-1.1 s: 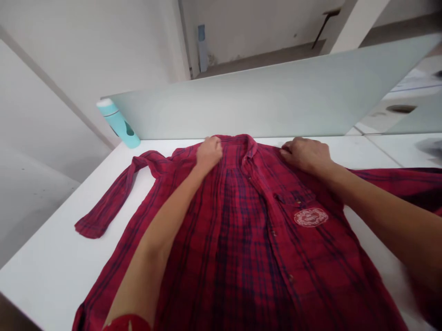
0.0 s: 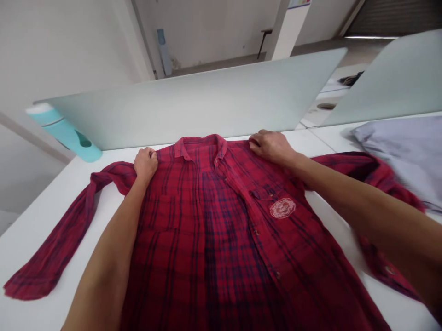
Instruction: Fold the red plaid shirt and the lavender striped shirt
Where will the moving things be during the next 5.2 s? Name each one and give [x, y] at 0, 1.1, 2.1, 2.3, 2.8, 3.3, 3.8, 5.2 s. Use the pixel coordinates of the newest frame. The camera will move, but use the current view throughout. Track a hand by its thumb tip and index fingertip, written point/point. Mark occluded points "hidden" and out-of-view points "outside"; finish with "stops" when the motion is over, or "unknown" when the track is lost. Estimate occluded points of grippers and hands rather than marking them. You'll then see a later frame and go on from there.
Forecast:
left hand: [153, 154]/[156, 156] [158, 153]/[157, 153] [166, 149]/[167, 147] [165, 149]/[169, 145] [169, 154]/[168, 149] [194, 209]/[189, 207] [239, 239]/[233, 240] [177, 229]/[177, 205]
right hand: [251, 142]/[249, 142] [242, 140]/[243, 138] [234, 139]/[233, 138] [239, 140]/[243, 138] [251, 141]/[252, 132] [311, 185]/[301, 172] outside/[381, 294] [335, 262]/[329, 249]

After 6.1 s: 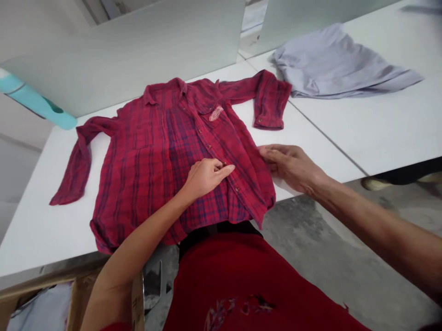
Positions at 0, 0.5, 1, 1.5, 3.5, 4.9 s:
left hand: [234, 166]/[223, 179] [225, 159]/[225, 166] [227, 164]/[225, 172] [234, 170]/[227, 153] [197, 188]/[199, 166] [200, 209]/[213, 198]

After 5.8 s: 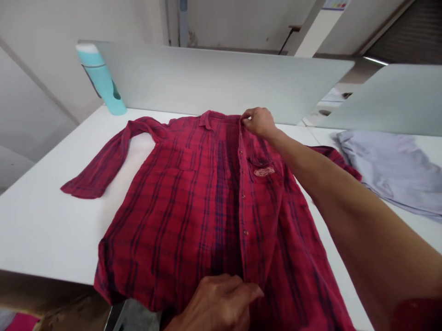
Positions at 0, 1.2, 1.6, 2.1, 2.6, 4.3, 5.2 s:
red plaid shirt: [221, 188] [215, 189] [216, 187] [227, 189] [234, 197] [223, 187] [224, 181]
left hand: [243, 296]/[262, 296] [217, 287]/[232, 289] [209, 281]/[225, 278] [223, 283]/[225, 272] [232, 275]/[232, 257] [229, 242]/[236, 234] [223, 129]/[224, 128]
right hand: [245, 121]/[239, 119] [223, 126]/[220, 127] [228, 127]/[224, 121] [270, 188]/[265, 173] [299, 174]/[295, 161] [242, 118]/[239, 118] [240, 115]/[239, 114]

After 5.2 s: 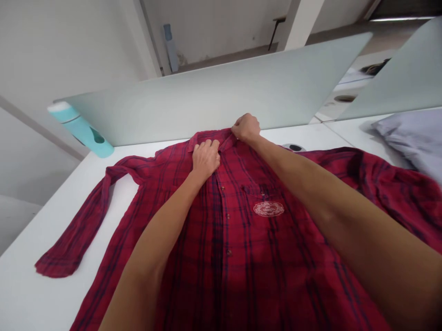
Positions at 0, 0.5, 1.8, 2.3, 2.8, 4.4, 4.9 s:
red plaid shirt: [222, 228] [222, 230] [224, 229] [225, 229] [225, 230] [221, 250] [224, 242]
left hand: [215, 153]/[217, 149] [228, 139]/[222, 148] [224, 145]/[226, 148] unknown
right hand: [234, 130]/[232, 128] [230, 128]/[232, 127] [231, 144]/[234, 144] [231, 148]/[232, 150] [236, 150]/[233, 148] [276, 247]/[262, 230] [387, 251]/[359, 235]

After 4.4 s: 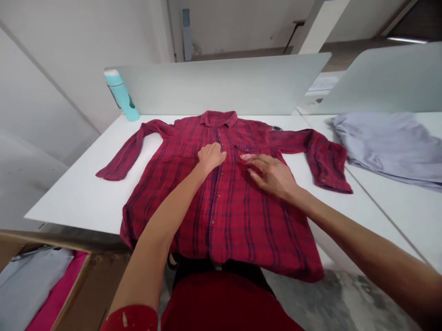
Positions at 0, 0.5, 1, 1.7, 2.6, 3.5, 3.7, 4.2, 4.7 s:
right hand: [250, 169]/[244, 166] [304, 167]/[295, 165] [300, 170]/[293, 168] unknown

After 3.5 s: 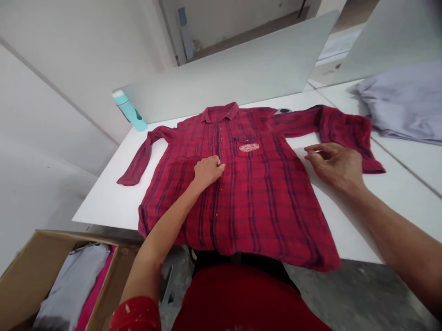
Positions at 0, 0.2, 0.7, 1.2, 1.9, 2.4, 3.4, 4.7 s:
red plaid shirt: [221, 170] [222, 170] [219, 171] [211, 175] [217, 172] stops
left hand: [221, 165]/[218, 167] [220, 165]/[217, 167] [215, 169]/[208, 165] [201, 157]/[205, 156] [219, 166]/[220, 167] [221, 167]/[223, 169] [228, 168]/[226, 171] [222, 171]/[226, 170]

